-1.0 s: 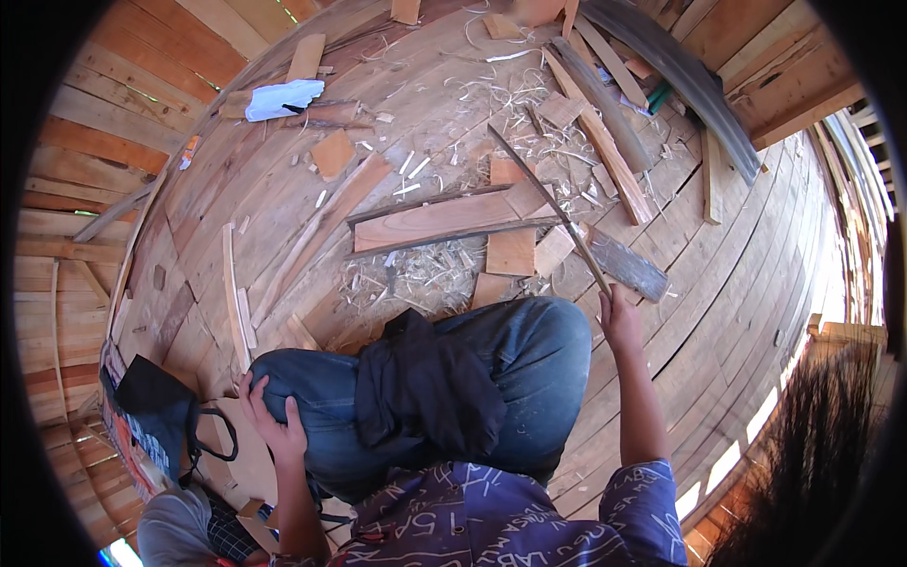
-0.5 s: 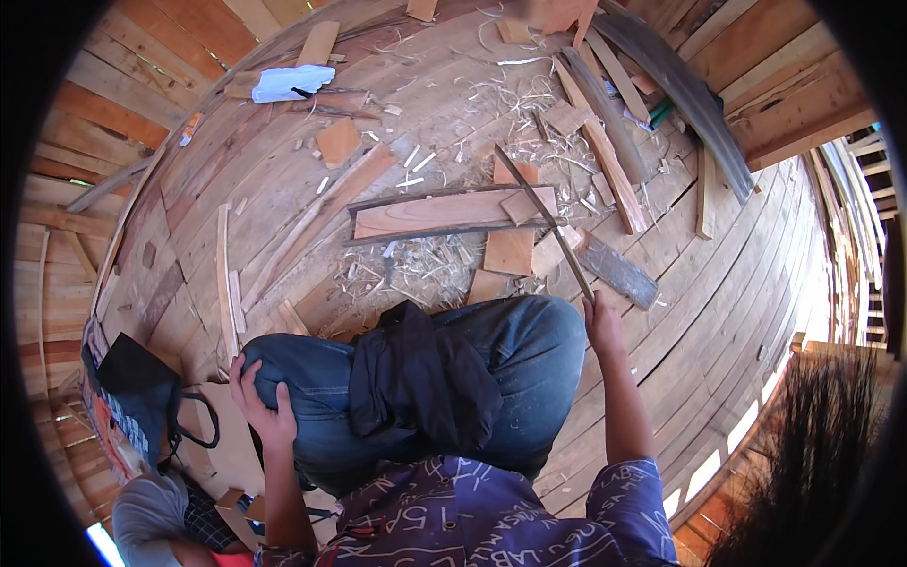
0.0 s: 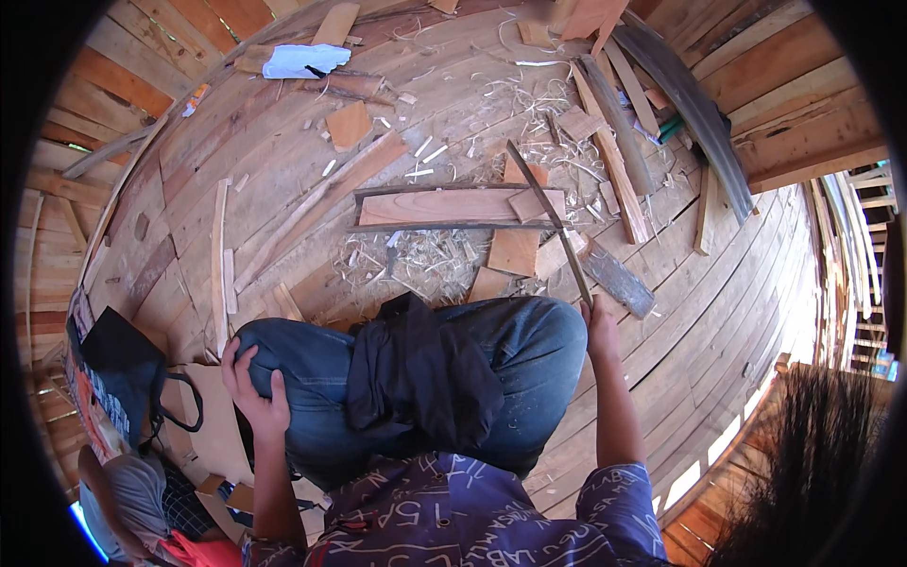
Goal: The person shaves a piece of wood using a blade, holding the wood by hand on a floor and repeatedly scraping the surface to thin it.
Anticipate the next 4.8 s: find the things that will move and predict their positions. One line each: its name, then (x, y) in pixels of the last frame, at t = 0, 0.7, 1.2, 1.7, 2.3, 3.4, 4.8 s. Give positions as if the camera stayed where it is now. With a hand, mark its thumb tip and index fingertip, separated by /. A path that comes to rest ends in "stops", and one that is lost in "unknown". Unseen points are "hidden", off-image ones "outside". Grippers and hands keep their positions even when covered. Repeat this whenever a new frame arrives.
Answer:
long pull saw with wooden handle: (556, 221) (554, 221) (554, 224) (554, 223) (572, 181) (434, 272) (534, 205)
small thin square wood piece: (527, 204) (528, 203) (527, 206) (528, 205) (533, 162) (443, 244) (487, 188)
left hand: (273, 371)/(253, 351) (273, 371)/(255, 352) (274, 370)/(254, 351) (275, 371)/(255, 351) (280, 367)/(257, 349) (374, 278)/(367, 246) (391, 300)/(391, 262)
right hand: (582, 302)/(590, 303) (575, 304)/(585, 308) (572, 306)/(581, 309) (571, 304)/(582, 307) (589, 294)/(601, 295) (565, 355)/(571, 357) (588, 304)/(598, 305)

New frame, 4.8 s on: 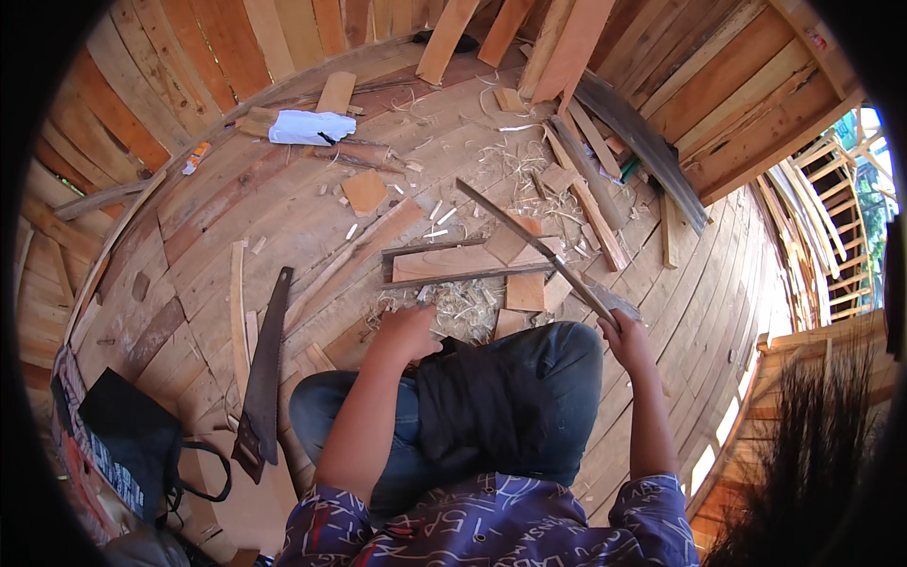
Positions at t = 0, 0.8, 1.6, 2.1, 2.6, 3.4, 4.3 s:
long pull saw with wooden handle: (546, 252) (537, 286) (539, 284) (544, 277) (551, 251) (519, 277) (616, 334)
small thin square wood piece: (506, 242) (498, 266) (503, 263) (513, 257) (525, 252) (469, 270) (398, 265)
left hand: (439, 345)/(433, 313) (436, 344)/(426, 317) (437, 339)/(426, 313) (437, 338)/(426, 312) (485, 302)/(474, 283) (470, 273)/(470, 279) (402, 276)/(399, 275)
right hand: (601, 323)/(607, 323) (573, 328)/(581, 329) (573, 329)/(582, 330) (575, 328)/(583, 330) (598, 325)/(605, 319) (587, 344)/(600, 335) (618, 366)/(626, 364)

